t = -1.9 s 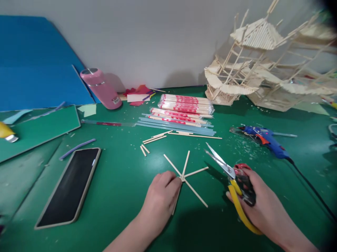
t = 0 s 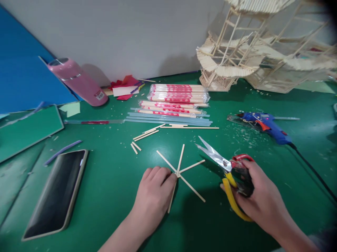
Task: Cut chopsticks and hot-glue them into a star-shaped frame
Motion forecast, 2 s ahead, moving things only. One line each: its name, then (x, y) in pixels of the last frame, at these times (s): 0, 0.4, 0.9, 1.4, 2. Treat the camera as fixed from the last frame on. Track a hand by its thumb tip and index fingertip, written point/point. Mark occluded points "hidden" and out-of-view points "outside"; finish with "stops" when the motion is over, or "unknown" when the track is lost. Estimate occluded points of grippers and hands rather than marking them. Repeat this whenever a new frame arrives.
scissors with red and yellow handles: (229, 167) (229, 167) (229, 167) (205, 188) (202, 189)
star-shaped chopstick frame: (177, 174) (178, 173) (178, 174) (171, 177) (170, 180)
left hand: (174, 179)/(177, 179) (175, 179)/(178, 179) (174, 179)/(179, 178) (167, 178)/(171, 180) (168, 183)/(172, 184)
right hand: (228, 183)/(234, 164) (228, 182)/(233, 164) (228, 184)/(232, 164) (215, 205)/(213, 172) (210, 209)/(209, 175)

